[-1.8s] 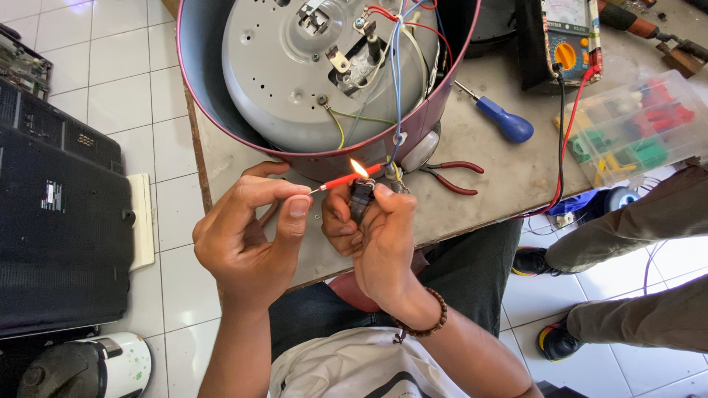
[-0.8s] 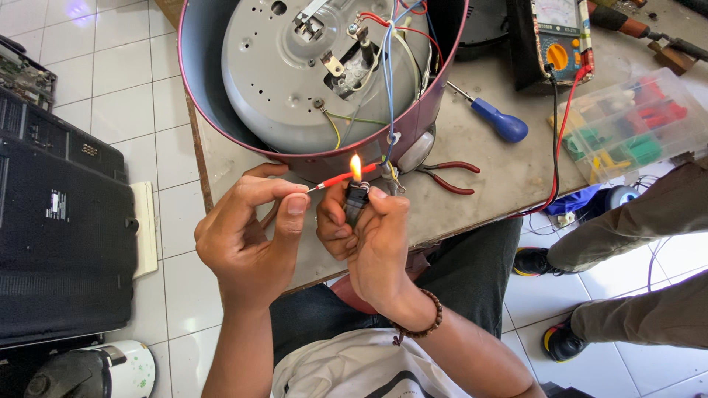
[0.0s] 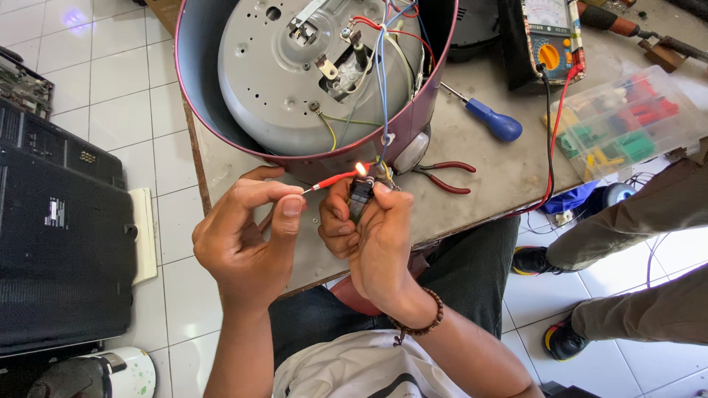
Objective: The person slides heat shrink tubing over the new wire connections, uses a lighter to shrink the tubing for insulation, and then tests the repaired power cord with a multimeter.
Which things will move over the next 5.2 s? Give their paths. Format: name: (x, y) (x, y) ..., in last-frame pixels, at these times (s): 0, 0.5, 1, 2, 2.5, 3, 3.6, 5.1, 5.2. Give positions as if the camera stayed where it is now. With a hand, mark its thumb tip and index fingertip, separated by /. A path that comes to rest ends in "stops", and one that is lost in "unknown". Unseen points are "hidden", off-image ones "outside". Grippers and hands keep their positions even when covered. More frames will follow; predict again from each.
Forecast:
green lighter with black top: (360, 199) (358, 197) (354, 200) (334, 212) (338, 209) (338, 207) (340, 206) (508, 214) (500, 212)
wire with red heat shrink tubing: (344, 176) (346, 175) (345, 177) (349, 176) (348, 174) (348, 174) (349, 172) (360, 166) (359, 164)
left hand: (291, 198)/(293, 205) (291, 195)/(293, 204) (291, 196)/(294, 205) (296, 201)/(292, 208) (293, 199)/(290, 208) (292, 199)/(290, 207) (293, 198)/(291, 206) (344, 170)/(343, 170) (343, 167)/(340, 173)
right hand: (376, 194)/(347, 223) (377, 192)/(348, 219) (373, 195)/(346, 223) (349, 203)/(330, 234) (349, 201)/(332, 231) (349, 199)/(334, 232) (354, 198)/(337, 229) (537, 221)/(502, 211) (524, 219)/(493, 211)

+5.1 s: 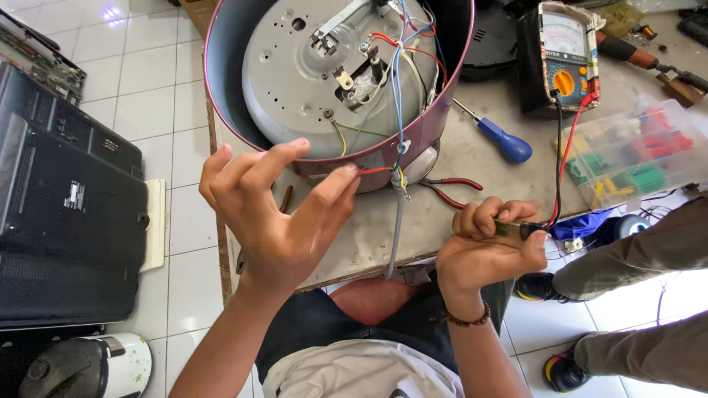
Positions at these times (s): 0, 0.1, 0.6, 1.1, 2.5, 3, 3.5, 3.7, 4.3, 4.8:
green lighter with black top: (511, 230) (503, 228) (493, 225) (377, 229) (364, 208) (421, 228) (390, 287) (440, 329) (520, 235) (517, 235)
left hand: (352, 173)/(351, 173) (352, 171)/(349, 176) (333, 189)/(321, 181) (312, 186)/(314, 191) (313, 193)/(309, 207) (315, 197)/(311, 212) (311, 197)/(317, 211) (320, 195)/(325, 200) (373, 192)/(367, 184) (376, 186)/(372, 181)
right hand: (539, 239)/(505, 227) (526, 236)/(496, 226) (515, 242)/(479, 228) (394, 223)/(366, 249) (381, 208)/(351, 228) (388, 200)/(373, 190) (379, 269)/(350, 244) (414, 302)/(412, 300) (499, 209)/(498, 230) (497, 210)/(496, 228)

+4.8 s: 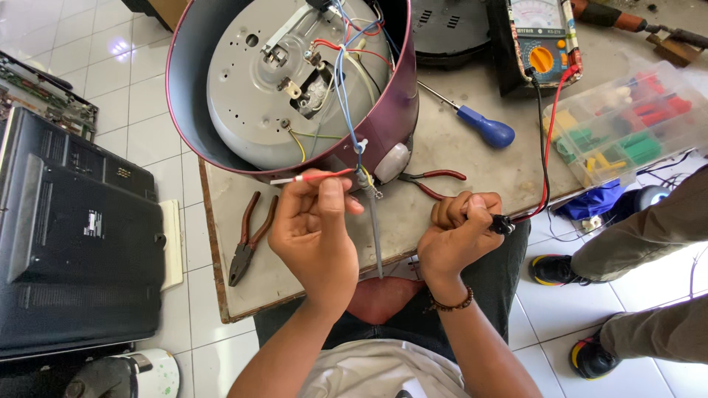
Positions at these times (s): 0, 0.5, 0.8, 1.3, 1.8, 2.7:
green lighter with black top: (493, 223) (471, 232) (413, 225) (390, 202) (399, 201) (421, 199)
left hand: (332, 189)/(331, 185) (309, 285)/(328, 287) (333, 239)/(342, 225) (336, 186)/(338, 178) (344, 205)/(333, 186) (283, 206)/(290, 192)
right hand: (471, 200)/(472, 219) (451, 210)/(446, 226) (366, 192)/(368, 178) (350, 178)/(331, 178) (353, 178)/(338, 177) (378, 187)/(370, 183)

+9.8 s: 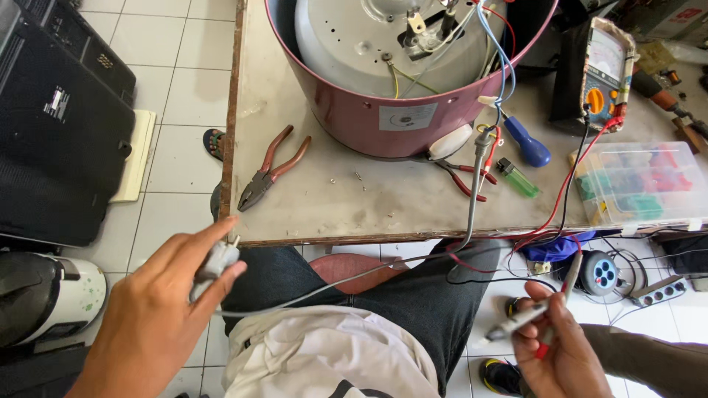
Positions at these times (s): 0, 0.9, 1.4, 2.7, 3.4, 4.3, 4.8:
gray power cord plug: (218, 265) (301, 249) (309, 244) (279, 210) stops
black-tipped multimeter probe: (518, 321) (359, 251) (353, 249) (327, 230) stops
red-tipped multimeter probe: (559, 301) (426, 263) (399, 273) (497, 301) (486, 224) (477, 230) (474, 230)
left hand: (238, 280)/(234, 233) (316, 250)/(326, 243) (326, 247)/(332, 241) (296, 213)/(300, 214) stops
right hand: (553, 303)/(525, 294) (411, 264)/(397, 244) (392, 262)/(380, 250) (482, 314)/(477, 285) (494, 214)/(452, 191) (478, 190)/(466, 195) (474, 189)/(460, 193)

